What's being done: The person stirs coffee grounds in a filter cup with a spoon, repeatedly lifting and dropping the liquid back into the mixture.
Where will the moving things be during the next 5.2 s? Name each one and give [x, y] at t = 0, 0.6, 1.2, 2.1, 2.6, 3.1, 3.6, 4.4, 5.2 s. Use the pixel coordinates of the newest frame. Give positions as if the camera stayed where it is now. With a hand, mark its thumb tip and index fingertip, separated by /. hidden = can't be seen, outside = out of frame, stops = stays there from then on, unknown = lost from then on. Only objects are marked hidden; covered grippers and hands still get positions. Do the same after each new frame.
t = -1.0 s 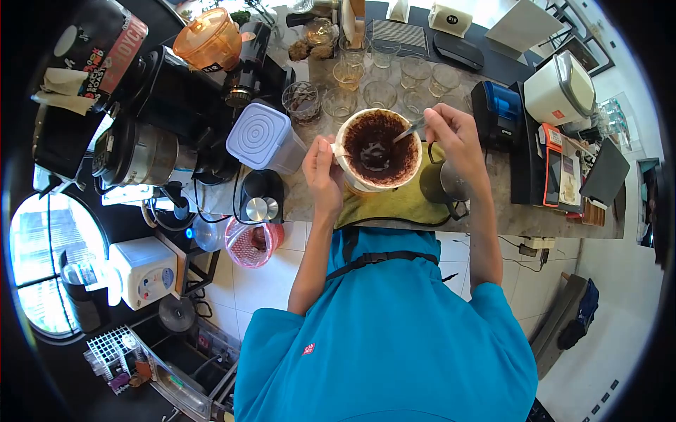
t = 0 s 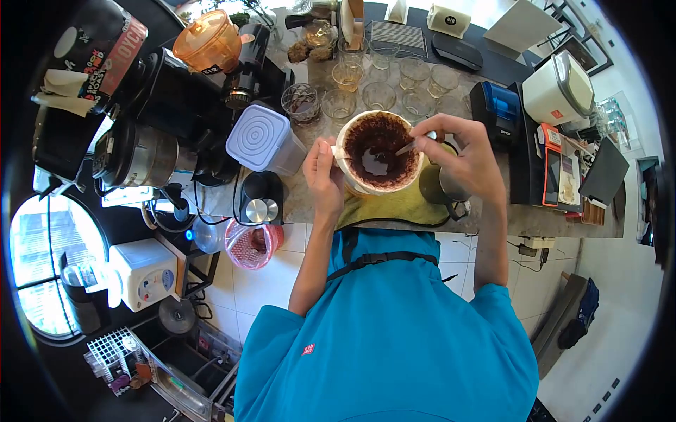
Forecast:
metal spoon: [408, 148] [404, 141] [396, 148] [397, 146] [402, 142] [405, 139] [415, 132] [413, 135] [402, 136]
right hand: [418, 145]/[417, 136] [417, 135]/[424, 129] [407, 137]/[415, 138] [407, 143]/[409, 137] [417, 132]/[411, 127] [421, 124]/[427, 142] [437, 116]/[443, 130] [429, 118]/[438, 132] [415, 118]/[424, 134]

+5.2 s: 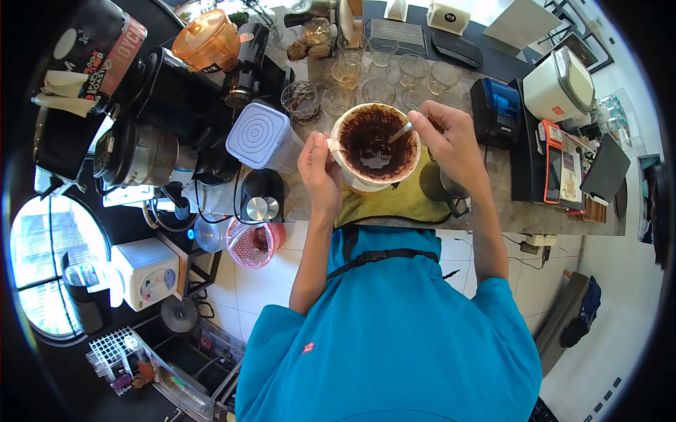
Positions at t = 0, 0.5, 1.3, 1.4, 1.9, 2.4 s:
metal spoon: [401, 132] [402, 128] [401, 134] [402, 137] [394, 150] [397, 143]
left hand: [317, 133]/[328, 149] [320, 130]/[328, 146] [316, 136]/[323, 149] [318, 138]/[325, 151] [321, 142]/[332, 153] [319, 144]/[338, 136]
right hand: [414, 114]/[424, 130] [414, 115]/[420, 126] [427, 118]/[427, 131] [429, 122]/[429, 134] [402, 144]/[409, 153] [403, 138]/[406, 143]

